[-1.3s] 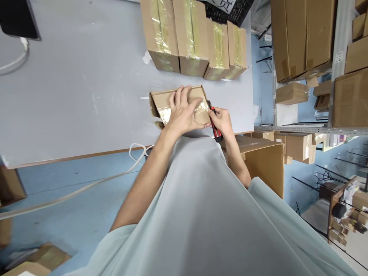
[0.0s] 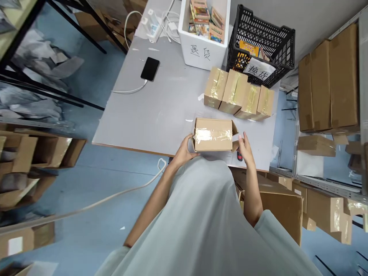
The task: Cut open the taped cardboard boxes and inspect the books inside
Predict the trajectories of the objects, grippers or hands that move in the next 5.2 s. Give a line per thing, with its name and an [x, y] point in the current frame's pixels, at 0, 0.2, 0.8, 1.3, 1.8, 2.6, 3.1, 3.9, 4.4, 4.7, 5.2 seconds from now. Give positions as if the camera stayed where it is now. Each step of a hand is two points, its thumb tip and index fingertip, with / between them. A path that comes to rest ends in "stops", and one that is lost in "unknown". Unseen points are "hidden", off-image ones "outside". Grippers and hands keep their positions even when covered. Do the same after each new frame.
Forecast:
larger taped cardboard box: [214, 135] [213, 133] [188, 124] [190, 128] [188, 126] [190, 128] [191, 126] [190, 131] [189, 121] stops
left hand: [200, 154]/[193, 135] [196, 148]/[193, 135] [186, 138]/[194, 126] [194, 144]/[195, 142] [184, 148]/[190, 149] [199, 136]/[201, 131] unknown
right hand: [239, 137]/[241, 132] [227, 136]/[229, 129] [214, 133]/[217, 130] [210, 125]/[211, 117] [196, 119]/[202, 103] [219, 127]/[223, 119] [218, 127]/[221, 118] [203, 129]/[203, 114] [207, 120]/[207, 107] stops

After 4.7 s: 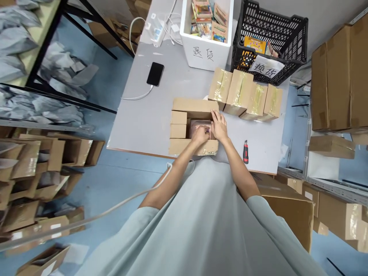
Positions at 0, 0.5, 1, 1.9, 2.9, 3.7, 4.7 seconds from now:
larger taped cardboard box: [194, 127] [193, 127] [194, 126] [187, 133] stops
small pink book: [200, 128] [200, 127] [202, 128] [188, 110] [182, 120] [181, 96] [189, 114]
right hand: [214, 122]/[211, 111] [213, 123]/[211, 111] [214, 124]/[211, 111] [201, 115]/[201, 120] [196, 127]/[193, 121] [200, 108]/[206, 101] [202, 114]/[203, 113]

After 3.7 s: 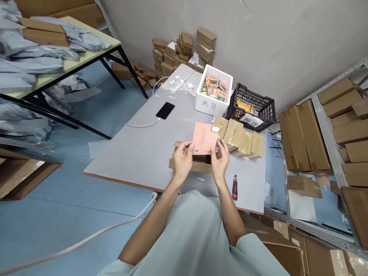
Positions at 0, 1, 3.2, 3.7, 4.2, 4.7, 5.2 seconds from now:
small pink book: [205, 139] [208, 147] [195, 142] [192, 140] [198, 147] [186, 140] [192, 141]
left hand: [195, 143]/[194, 144] [201, 149]/[200, 147] [181, 136]/[190, 147] [129, 126]/[147, 129] [133, 154]/[141, 146] [115, 123]/[117, 130] [128, 125]/[143, 125]
right hand: [212, 147]/[214, 141] [217, 152]/[213, 150] [159, 150]/[161, 145] [161, 134]/[173, 134] [154, 130]/[151, 130] [136, 132]/[139, 138] [155, 138]/[159, 139]

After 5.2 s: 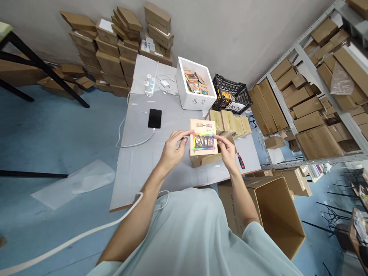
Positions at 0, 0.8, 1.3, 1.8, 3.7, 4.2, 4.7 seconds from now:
small pink book: [203, 137] [203, 154] [201, 84] [201, 84] hidden hidden hidden
left hand: [189, 137]/[194, 134] [212, 152]/[203, 146] [214, 95]/[209, 89] [182, 154]/[182, 158] unknown
right hand: [216, 139]/[214, 140] [220, 155]/[217, 148] [227, 101]/[222, 98] [228, 146]/[224, 148] unknown

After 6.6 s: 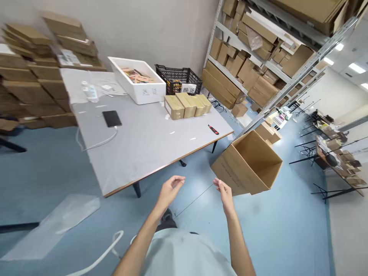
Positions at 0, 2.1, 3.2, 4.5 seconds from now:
small taped cardboard box: [205, 103] hidden [184, 132] [186, 126]
left hand: [187, 180]/[183, 180] [175, 120]/[171, 120] [180, 138]/[172, 140] [177, 131]/[175, 133]

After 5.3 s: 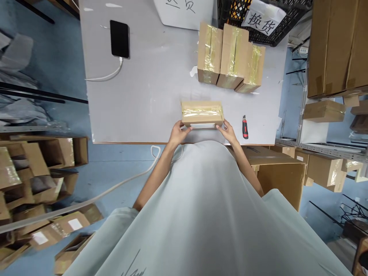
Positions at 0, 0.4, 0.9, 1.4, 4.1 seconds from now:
left hand: [192, 128]/[188, 121] [190, 126]/[187, 119] [187, 131]/[186, 126] [184, 124]/[184, 119] [186, 109]/[179, 102]

